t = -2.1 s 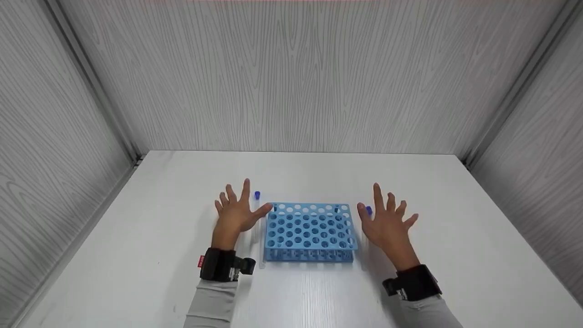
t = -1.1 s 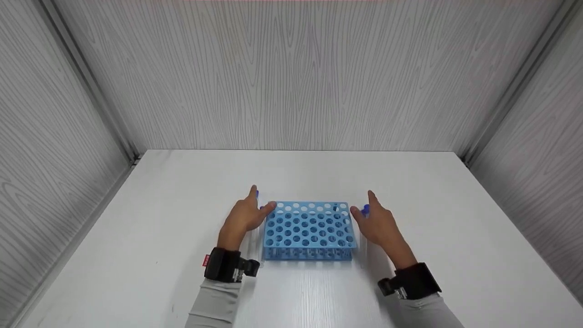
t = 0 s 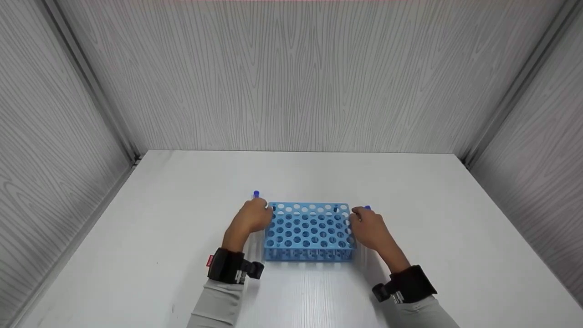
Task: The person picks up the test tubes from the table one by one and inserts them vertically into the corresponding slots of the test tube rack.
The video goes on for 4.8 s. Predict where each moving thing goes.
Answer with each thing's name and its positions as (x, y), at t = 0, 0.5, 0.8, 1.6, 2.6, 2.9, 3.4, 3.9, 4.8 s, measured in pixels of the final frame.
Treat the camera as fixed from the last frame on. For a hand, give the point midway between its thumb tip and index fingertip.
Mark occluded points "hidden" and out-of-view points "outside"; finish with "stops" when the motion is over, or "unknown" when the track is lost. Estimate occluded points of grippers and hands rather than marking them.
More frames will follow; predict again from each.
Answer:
right hand: (349, 208) (346, 211) (345, 213) (345, 213) (354, 204) (369, 199) (375, 205) (374, 211) (372, 216)

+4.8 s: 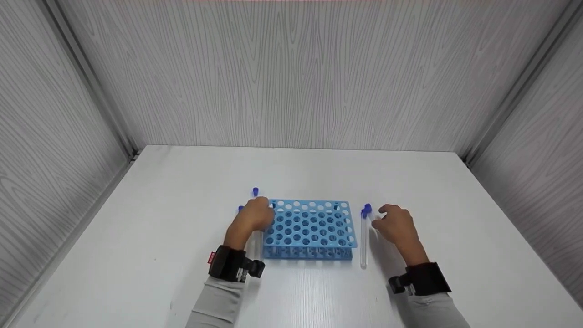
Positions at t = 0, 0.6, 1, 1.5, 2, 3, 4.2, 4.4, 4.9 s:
clear test tube with blue cap: (377, 229) (377, 229) (377, 229) (379, 224) (378, 224) (379, 223) (373, 209) (371, 207) (371, 200)
right hand: (373, 214) (374, 216) (374, 218) (374, 219) (375, 220) (375, 216) (368, 199) (365, 197) (366, 189)

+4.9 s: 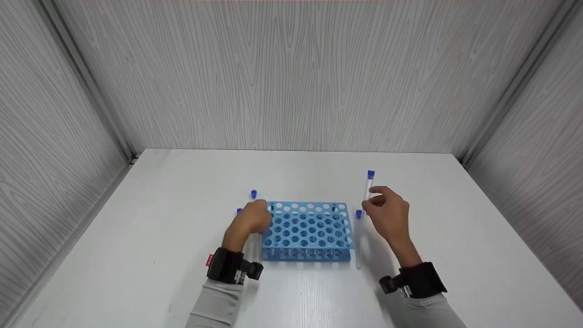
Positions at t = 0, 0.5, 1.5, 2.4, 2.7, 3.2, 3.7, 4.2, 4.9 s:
clear test tube with blue cap: (365, 202) (365, 197) (363, 191) (359, 192) (357, 194) (352, 196) (348, 200) (346, 203) (345, 205)
right hand: (363, 191) (363, 187) (361, 184) (356, 185) (354, 186) (350, 188) (346, 191) (343, 195) (342, 197)

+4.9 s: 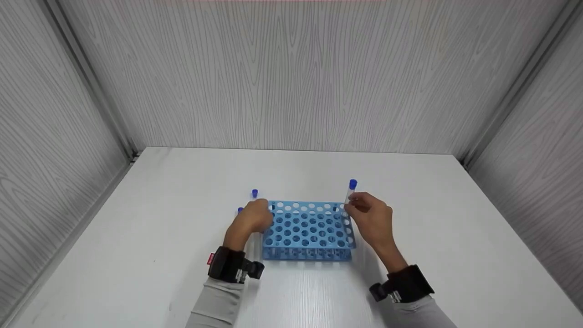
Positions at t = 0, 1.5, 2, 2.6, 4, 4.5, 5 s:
right hand: (343, 197) (342, 200) (347, 200) (355, 201) (361, 216) (361, 220) (361, 222)

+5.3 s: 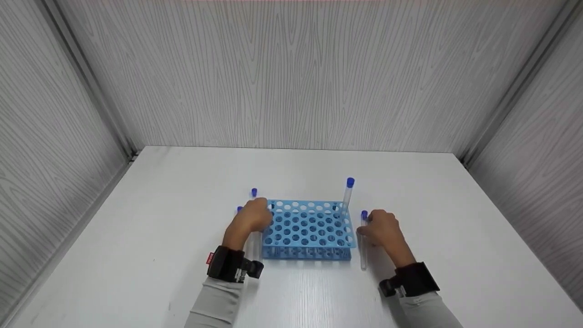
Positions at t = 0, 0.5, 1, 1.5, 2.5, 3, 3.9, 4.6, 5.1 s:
clear test tube with blue cap: (363, 241) (365, 241) (367, 241) (367, 241) (366, 234) (366, 226) (364, 214) (363, 208) (363, 203)
right hand: (360, 222) (361, 222) (362, 223) (362, 223) (359, 215) (358, 207) (360, 196) (360, 191) (362, 187)

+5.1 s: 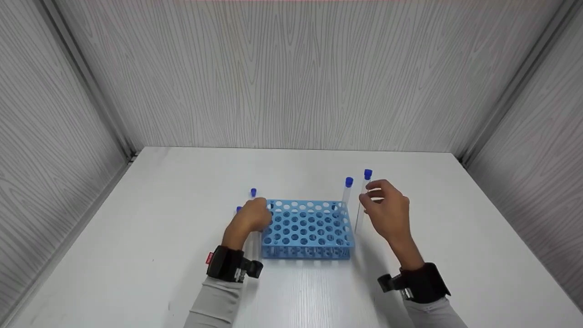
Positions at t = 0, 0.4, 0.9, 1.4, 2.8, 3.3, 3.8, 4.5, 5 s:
clear test tube with blue cap: (362, 202) (362, 198) (361, 196) (360, 195) (352, 202) (350, 206) (349, 208) stops
right hand: (361, 187) (361, 183) (361, 182) (359, 181) (351, 188) (349, 193) (348, 196) stops

